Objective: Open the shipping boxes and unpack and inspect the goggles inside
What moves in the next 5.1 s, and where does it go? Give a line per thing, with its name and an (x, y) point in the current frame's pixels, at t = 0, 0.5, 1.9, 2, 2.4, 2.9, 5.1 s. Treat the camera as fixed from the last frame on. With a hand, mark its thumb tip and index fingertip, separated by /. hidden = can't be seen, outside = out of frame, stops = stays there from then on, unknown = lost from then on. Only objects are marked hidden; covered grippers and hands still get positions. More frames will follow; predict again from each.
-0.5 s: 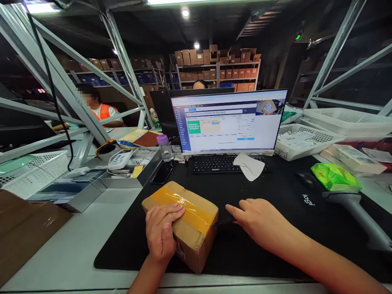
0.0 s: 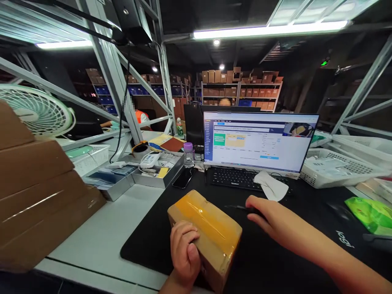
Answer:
black utility knife: (241, 207) (187, 196) hidden hidden (267, 212) (226, 207) hidden
left hand: (191, 243)/(199, 238) (192, 243)/(201, 240) (191, 232)/(191, 223) (195, 230)/(194, 215) (203, 239)/(203, 212) (203, 248)/(201, 215) (203, 230)/(206, 217)
right hand: (249, 212)/(246, 210) (198, 199)/(199, 200) unknown

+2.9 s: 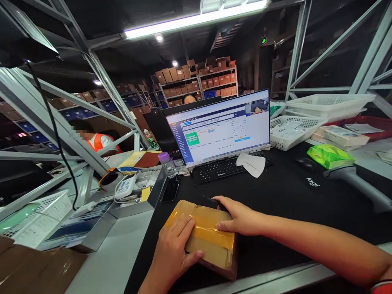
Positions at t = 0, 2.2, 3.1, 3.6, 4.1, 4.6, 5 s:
cardboard shipping box with yellow tape: (202, 237) (201, 239) (198, 229) (205, 229) (201, 236) (188, 247) (181, 251)
black utility knife: (216, 203) hidden (227, 200) (228, 201) (228, 200) (217, 229) (227, 200)
silver goggles product box: hidden hidden hidden (208, 229) (197, 234) (177, 243) (175, 233)
left hand: (203, 254)/(194, 222) (198, 237)/(199, 222) (245, 248)/(234, 227) (224, 251)/(217, 248) unknown
right hand: (216, 231)/(211, 201) (265, 221)/(256, 228) (223, 215)/(218, 194) (224, 214)/(217, 196) (223, 210)/(219, 195) (214, 254)/(209, 216) (226, 198)/(217, 196)

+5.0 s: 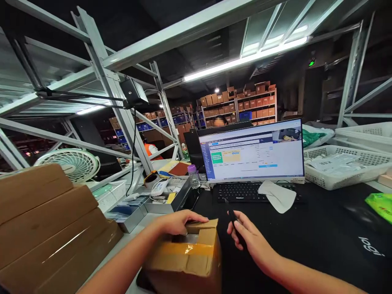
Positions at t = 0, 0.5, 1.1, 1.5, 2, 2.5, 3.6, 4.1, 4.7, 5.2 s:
cardboard shipping box with yellow tape: (187, 257) (192, 247) (190, 245) (191, 245) (190, 244) (191, 242) hidden hidden (189, 246) (189, 249)
black utility knife: (235, 223) (216, 265) (224, 242) (209, 261) (215, 255) (214, 250) (222, 235) (302, 187) (282, 182) (300, 201)
silver goggles product box: (186, 238) (191, 231) (187, 231) (188, 229) (188, 229) (188, 228) hidden hidden (179, 235) (178, 238)
left hand: (182, 234)/(208, 222) (184, 235)/(187, 239) (174, 238)/(181, 239) (176, 236)/(183, 237) stops
right hand: (232, 219)/(227, 217) (228, 265)/(214, 257) (237, 238)/(223, 234) (229, 262)/(212, 253) (233, 251)/(218, 243) (232, 253)/(217, 243) (235, 243)/(225, 233) (285, 204)/(284, 201) (279, 180)/(282, 182) (187, 235)/(192, 242)

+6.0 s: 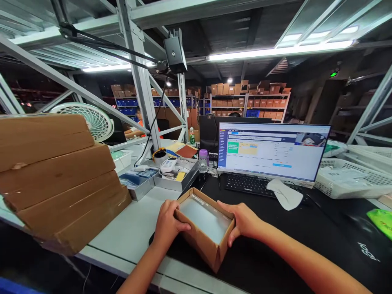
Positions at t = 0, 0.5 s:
cardboard shipping box with yellow tape: (205, 229) (218, 235)
silver goggles product box: (205, 217) (216, 218)
left hand: (196, 223)/(179, 214) (219, 236)/(198, 196)
right hand: (227, 253)/(215, 202) outside/(229, 206)

